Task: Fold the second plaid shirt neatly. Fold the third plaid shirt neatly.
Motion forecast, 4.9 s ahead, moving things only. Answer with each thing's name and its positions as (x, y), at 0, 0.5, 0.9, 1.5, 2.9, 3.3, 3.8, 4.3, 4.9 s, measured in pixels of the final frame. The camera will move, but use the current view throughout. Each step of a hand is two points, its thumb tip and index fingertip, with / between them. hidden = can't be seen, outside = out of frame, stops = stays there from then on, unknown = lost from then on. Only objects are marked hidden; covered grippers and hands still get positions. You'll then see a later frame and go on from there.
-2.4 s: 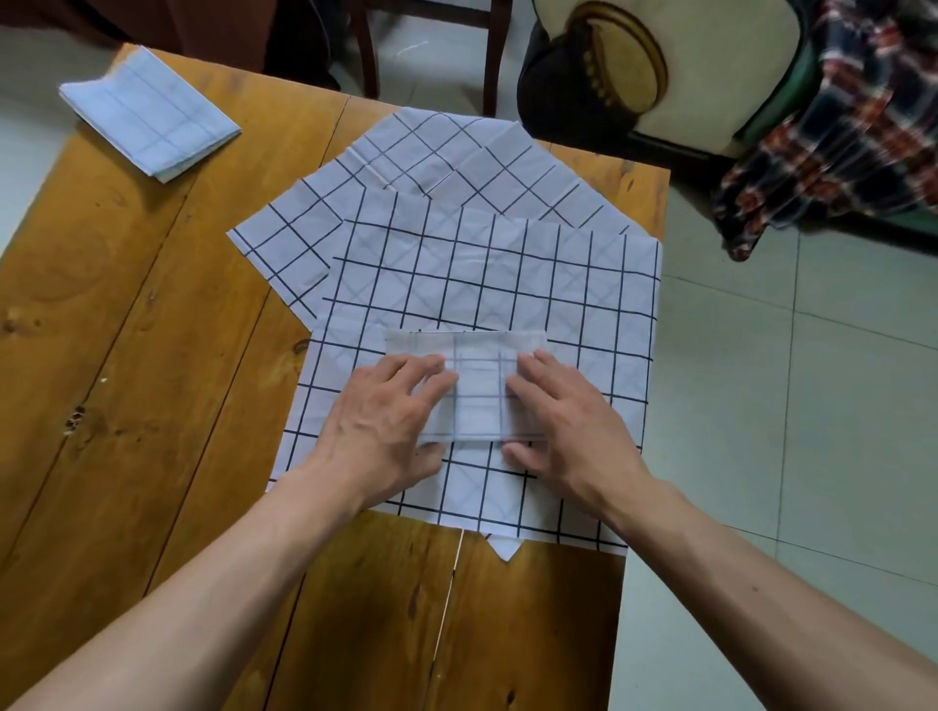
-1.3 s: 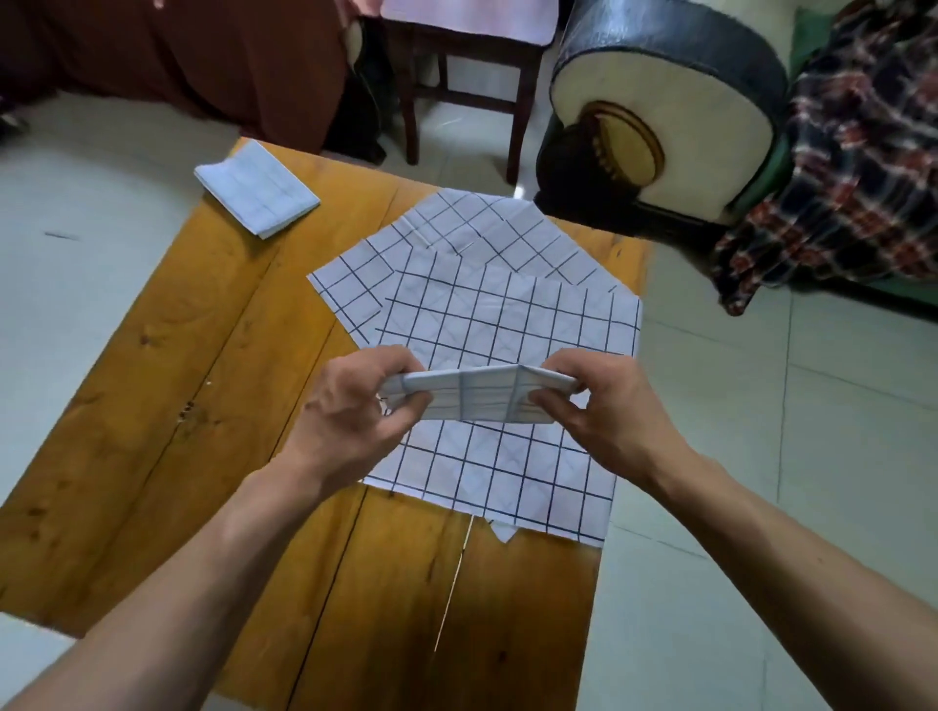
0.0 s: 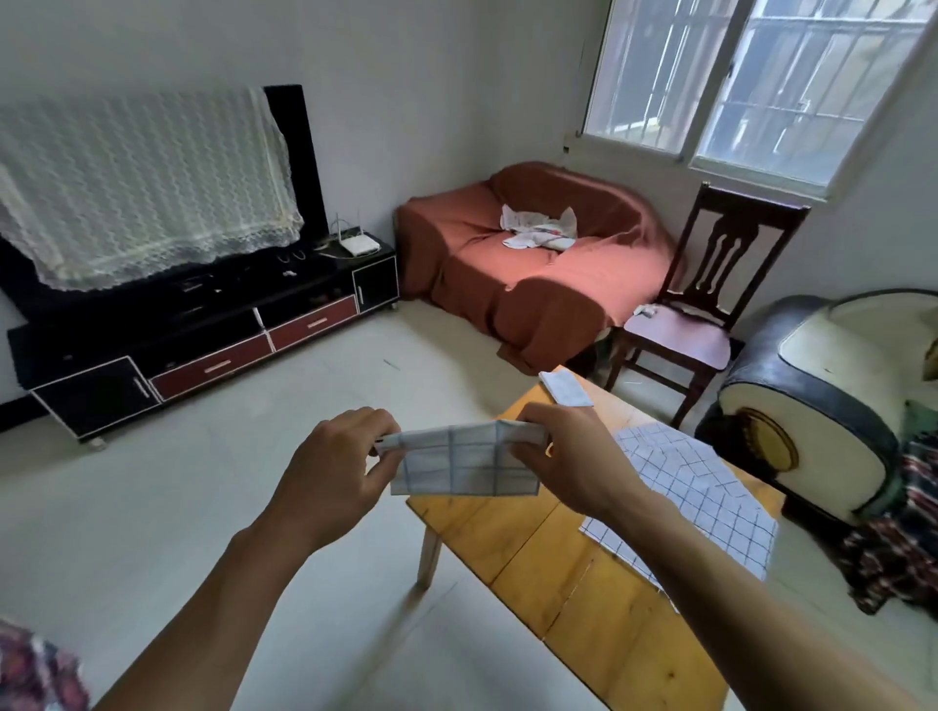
white checked cloth: (463, 459) (352, 407) (344, 329) (404, 318) (522, 408) (538, 422) stops
left hand: (401, 448)/(395, 453) (286, 390)/(280, 394) (295, 294)/(287, 298) (371, 285)/(367, 283) (519, 369)/(515, 370) (537, 384)/(542, 384) (564, 352)/(571, 351) (593, 366)/(613, 365) (594, 509)/(623, 506)
right hand: (511, 443)/(524, 445) (385, 387)/(390, 384) (377, 315)/(384, 318) (415, 300)/(417, 301) (546, 401)/(544, 397) (561, 413)/(576, 412) (571, 374)/(588, 375) (583, 402)/(613, 406) (563, 591)/(620, 615)

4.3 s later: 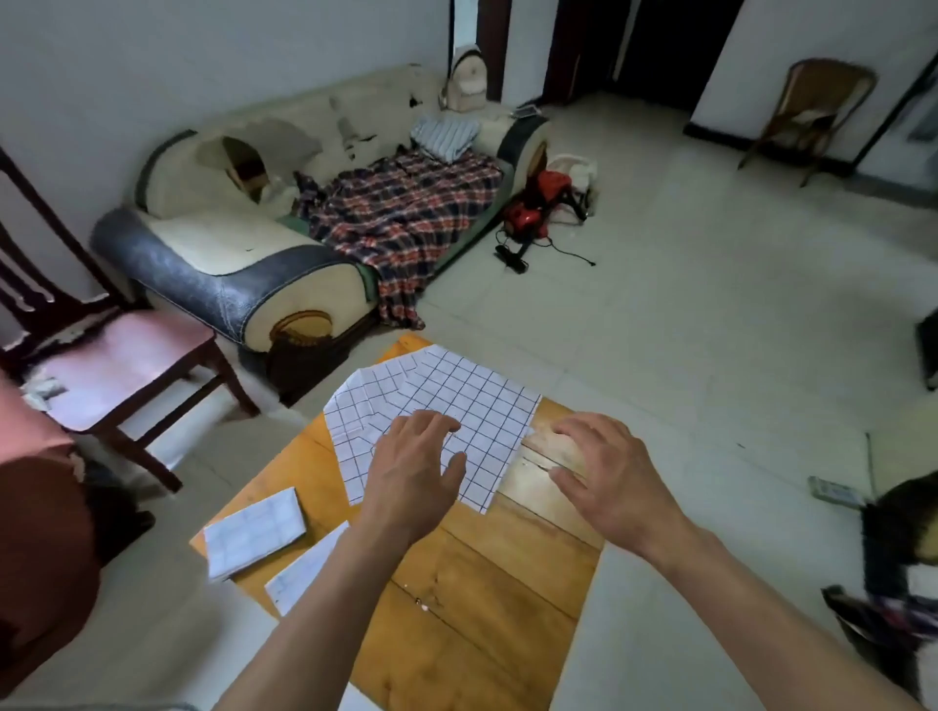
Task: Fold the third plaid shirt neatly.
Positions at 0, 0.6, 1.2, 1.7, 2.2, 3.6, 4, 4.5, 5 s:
left hand: (465, 448)/(458, 420) (766, 454)/(740, 426) (747, 348)/(728, 334) (732, 280)/(701, 275) (679, 230)/(653, 232) (543, 337)/(533, 342) (562, 396)/(533, 390) (542, 394)/(526, 388) (532, 401)/(522, 394)
right hand: (554, 466)/(551, 427) (881, 486)/(864, 437) (866, 341)/(854, 303) (803, 269)/(790, 246) (727, 211)/(709, 195) (523, 297)/(505, 304) (521, 360)/(502, 369) (516, 372)/(499, 383) (531, 365)/(505, 375)

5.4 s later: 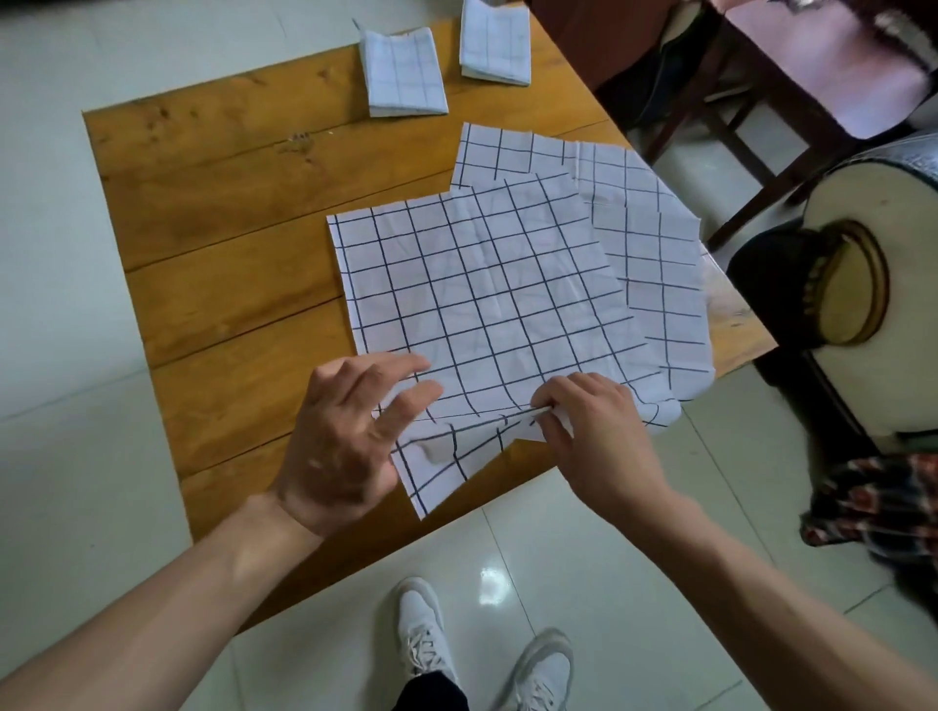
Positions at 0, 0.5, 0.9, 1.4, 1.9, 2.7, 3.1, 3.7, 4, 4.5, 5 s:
white checked cloth: (491, 315) (470, 322) (465, 325) (452, 322) (434, 298) (466, 275) (444, 286) (440, 278) stops
left hand: (376, 429)/(430, 382) (410, 432)/(405, 414) (382, 442)/(401, 424) (359, 420)/(374, 390) (308, 362)/(314, 356) (322, 203)/(321, 193) (317, 198)/(319, 196) (332, 208)/(329, 195) (346, 238)/(345, 220) (413, 343)/(408, 314) (412, 371)/(405, 309)
right hand: (545, 413)/(536, 411) (470, 513)/(491, 367) (471, 501)/(507, 379) (535, 446)/(536, 393) (543, 365)/(539, 356) (533, 184)/(522, 185) (503, 186)/(488, 187) (491, 202)/(486, 175) (492, 244)/(493, 221) (471, 331)/(483, 270) (459, 337)/(465, 278)

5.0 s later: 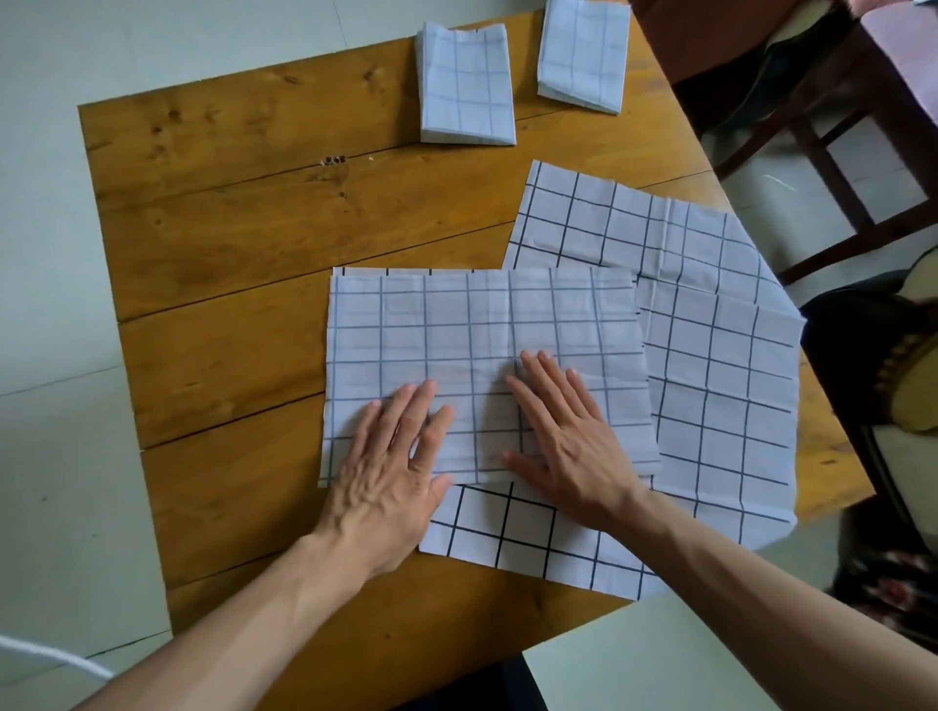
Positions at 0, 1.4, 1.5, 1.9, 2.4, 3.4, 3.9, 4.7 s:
white checked cloth: (488, 374) (488, 374) (488, 374) (488, 374) (492, 372) (537, 372) (533, 391) (531, 420)
left hand: (441, 477)/(440, 403) (345, 494)/(370, 446) (336, 506)/(369, 450) (318, 526)/(368, 463) (374, 459)/(375, 456) (395, 407)/(402, 403) (410, 480)/(437, 484) (424, 419)/(450, 378)
right hand: (501, 448)/(514, 372) (622, 450)/(605, 394) (573, 451)/(567, 402) (543, 463)/(555, 400) (484, 467)/(499, 395) (589, 438)/(563, 439) (624, 453)/(605, 431) (631, 445)/(620, 421)

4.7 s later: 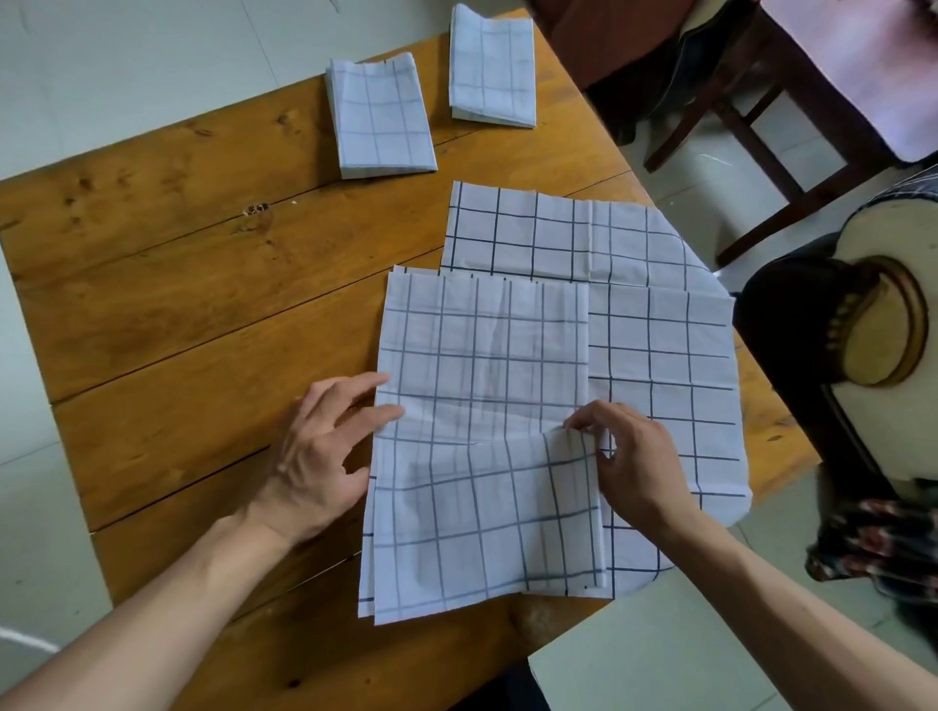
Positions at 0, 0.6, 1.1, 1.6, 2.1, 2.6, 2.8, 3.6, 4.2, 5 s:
white checked cloth: (487, 440) (481, 410) (484, 369) (484, 346) stops
left hand: (378, 457)/(397, 414) (380, 404)/(392, 405) (373, 358)/(381, 377) (389, 367)/(380, 384) (391, 380)/(379, 394) (393, 372)/(383, 386) (392, 371)/(382, 385) (384, 388)/(411, 355) (511, 405)/(505, 345) (404, 412)/(420, 354)
right hand: (585, 450)/(570, 430) (612, 418)/(579, 406) (584, 405)/(587, 400) (579, 369)/(585, 392) (581, 390)/(588, 401) (587, 393)/(597, 404) (588, 393)/(596, 405) (584, 397)/(546, 362) (533, 426)/(542, 358) (580, 427)/(564, 342)

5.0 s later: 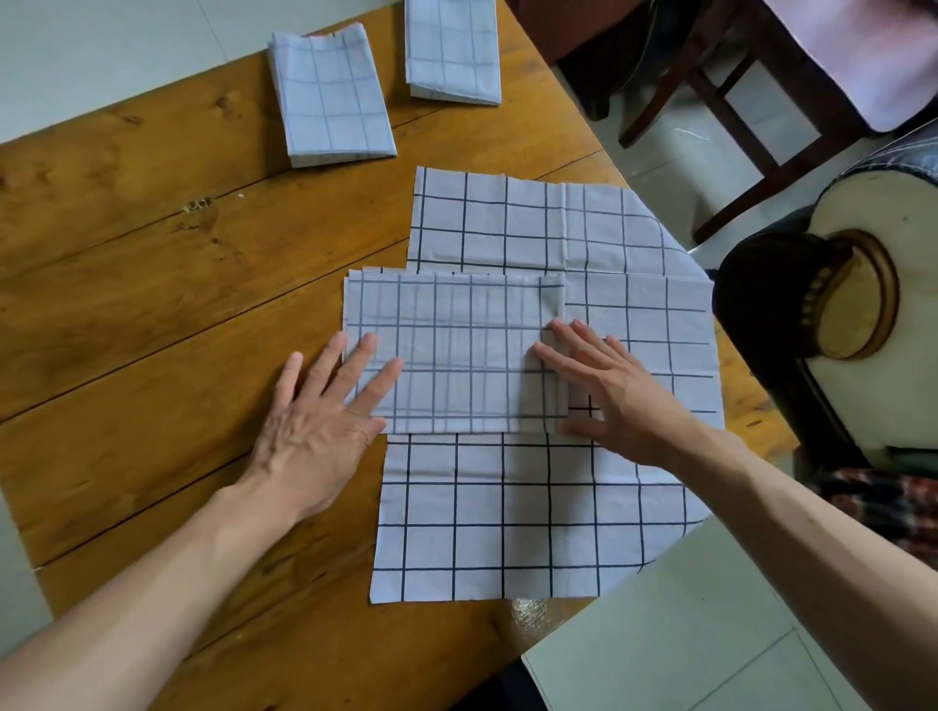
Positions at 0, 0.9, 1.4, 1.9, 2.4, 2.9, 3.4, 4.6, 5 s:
white checked cloth: (454, 352) (454, 352) (456, 351) (453, 358) (438, 357) (457, 359) (461, 354) (461, 329) (461, 328)
left hand: (373, 418)/(387, 356) (367, 455)/(390, 397) (342, 420)/(379, 396) (369, 427)/(387, 423) (334, 417)/(362, 416) (379, 458)/(420, 437) (370, 436)/(400, 380) (391, 346)/(366, 308) (394, 345)/(366, 303)
right hand: (558, 424)/(538, 336) (478, 423)/(480, 346) (469, 435)/(485, 345) (466, 431)/(456, 410) (468, 394)/(465, 390) (512, 429)/(505, 402) (518, 416)/(508, 404) (529, 351)/(544, 367) (531, 346)/(539, 357)

